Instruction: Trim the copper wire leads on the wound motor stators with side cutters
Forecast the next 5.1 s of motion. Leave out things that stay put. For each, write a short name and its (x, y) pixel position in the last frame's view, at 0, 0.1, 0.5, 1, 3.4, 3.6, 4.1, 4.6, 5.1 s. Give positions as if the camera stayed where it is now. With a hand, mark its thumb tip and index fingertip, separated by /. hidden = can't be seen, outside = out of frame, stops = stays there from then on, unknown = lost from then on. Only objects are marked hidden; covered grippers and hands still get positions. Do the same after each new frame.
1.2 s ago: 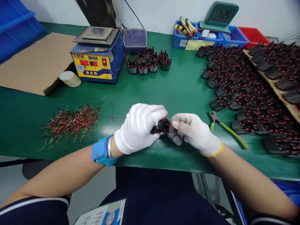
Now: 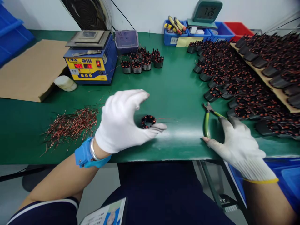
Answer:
green-handled side cutters: (212, 115) (212, 115) (209, 122) (187, 137) (230, 135) (204, 121) (203, 120) (211, 121) (211, 114)
copper-wound motor stator: (149, 122) (149, 122) (154, 121) (155, 118) (250, 130) stops
copper-wound motor stator: (126, 66) (126, 66) (126, 66) (126, 66) (126, 66) (126, 66) (132, 72) (170, 126) (162, 120)
left hand: (159, 130)/(154, 102) (164, 135)/(166, 110) (158, 121)/(156, 121) (159, 119)/(157, 118) (154, 117)/(139, 94) (146, 95)/(130, 76) (139, 79)/(135, 76) (155, 125)/(143, 97) (165, 127)/(159, 93)
right hand: (205, 136)/(221, 117) (207, 139)/(219, 117) (211, 131)/(213, 118) (190, 150)/(174, 124) (217, 143)/(228, 121) (205, 131)/(207, 115) (205, 126)/(208, 115) (212, 130)/(217, 111) (173, 122)/(177, 126)

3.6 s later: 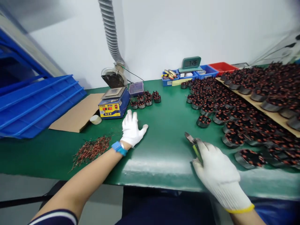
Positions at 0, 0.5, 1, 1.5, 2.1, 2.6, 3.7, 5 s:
green-handled side cutters: (195, 147) (194, 146) (191, 146) (188, 139) stops
copper-wound motor stator: (134, 104) (137, 108) (154, 150) (153, 145) (153, 142) (154, 145) (150, 145) (152, 147)
left hand: (146, 124)/(135, 112) (142, 112)/(140, 110) (143, 149)/(135, 128) (157, 151)/(152, 123) (159, 147)/(150, 125) (157, 150)/(154, 128) (158, 149)/(151, 128) (156, 153)/(150, 124)
right hand: (198, 157)/(198, 141) (198, 152)/(200, 141) (194, 155)/(194, 138) (165, 147)/(169, 151) (158, 137)/(155, 136) (165, 147)/(167, 149) (164, 135)/(170, 139) (157, 139)/(161, 141)

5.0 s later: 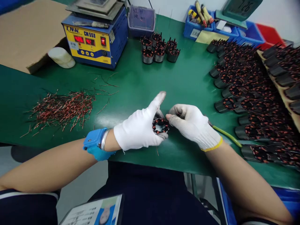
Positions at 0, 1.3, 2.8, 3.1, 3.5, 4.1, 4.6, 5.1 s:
copper-wound motor stator: (161, 126) (161, 126) (162, 129) (163, 131) (162, 129) (171, 120) (168, 128) (167, 126)
left hand: (165, 134)/(164, 92) (167, 140)/(167, 113) (161, 133)/(166, 129) (163, 134)/(166, 132) (162, 135)/(170, 116) (171, 141)/(173, 121) (168, 116)/(167, 128) (165, 108)/(164, 125)
right hand: (168, 116)/(171, 119) (174, 129)/(172, 130) (176, 134)/(174, 137) (172, 135)/(172, 136) (168, 135)/(171, 140) (178, 128)/(179, 135) (181, 128)/(184, 138) (180, 127)/(183, 136)

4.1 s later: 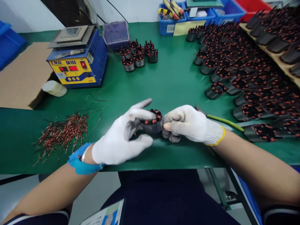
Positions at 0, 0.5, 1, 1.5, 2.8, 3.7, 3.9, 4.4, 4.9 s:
green-handled side cutters: (211, 117) (211, 117) (211, 117) (211, 117) (203, 128) (174, 122) (173, 121) (166, 144) (158, 140)
copper-wound motor stator: (152, 122) (153, 130) (153, 127) (151, 132) (143, 119) (137, 122) (137, 121) (139, 119) (139, 120)
left hand: (155, 142)/(155, 122) (149, 119)/(155, 130) (143, 113)/(150, 128) (157, 139)/(160, 120) (147, 120)/(145, 114) (147, 125)/(143, 117) (144, 123)/(142, 121) (145, 120)/(144, 121) (145, 121)/(145, 121)
right hand: (162, 127)/(167, 133) (166, 127)/(172, 136) (164, 126)/(171, 134) (160, 132)/(166, 138) (206, 141)/(204, 115) (187, 137)/(188, 122) (180, 127)/(188, 122) (165, 149)/(157, 133) (154, 150)/(153, 138)

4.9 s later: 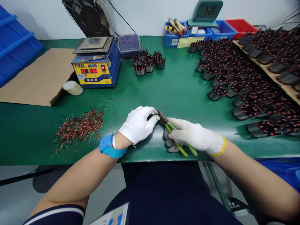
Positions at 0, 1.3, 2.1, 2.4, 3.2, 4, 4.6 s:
green-handled side cutters: (172, 131) (226, 88) (200, 100) (203, 103) stops
copper-wound motor stator: (150, 117) hidden (230, 100) stops
copper-wound motor stator: (140, 69) (140, 69) (152, 84) (170, 118) (165, 123) (162, 123) (161, 126)
left hand: (158, 116)/(156, 117) (202, 103)/(185, 84) (154, 91)/(152, 86) (163, 118)/(163, 102) (173, 134)/(164, 116) (168, 130)/(165, 100) (164, 129)/(167, 100)
right hand: (169, 139)/(166, 131) (210, 95)/(221, 70) (196, 104)/(198, 93) (190, 107)/(188, 94) (172, 120)/(169, 109) (170, 119)/(169, 121) (164, 122)/(163, 120)

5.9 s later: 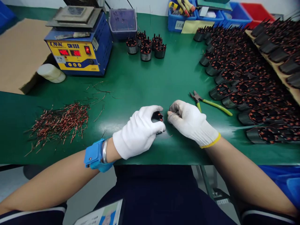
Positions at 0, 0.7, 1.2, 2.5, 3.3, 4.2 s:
copper-wound motor stator: (157, 117) (159, 119) (161, 121) (155, 121) (150, 117) (158, 117)
left hand: (153, 131)/(160, 130) (168, 128)/(155, 98) (167, 132)/(153, 90) (163, 130)/(162, 113) (163, 126)/(156, 111) (159, 121)/(159, 117)
right hand: (169, 113)/(171, 115) (169, 111)/(165, 111) (162, 113)/(161, 112) (174, 118)/(172, 119) (169, 118)/(171, 123) (169, 110)/(169, 111)

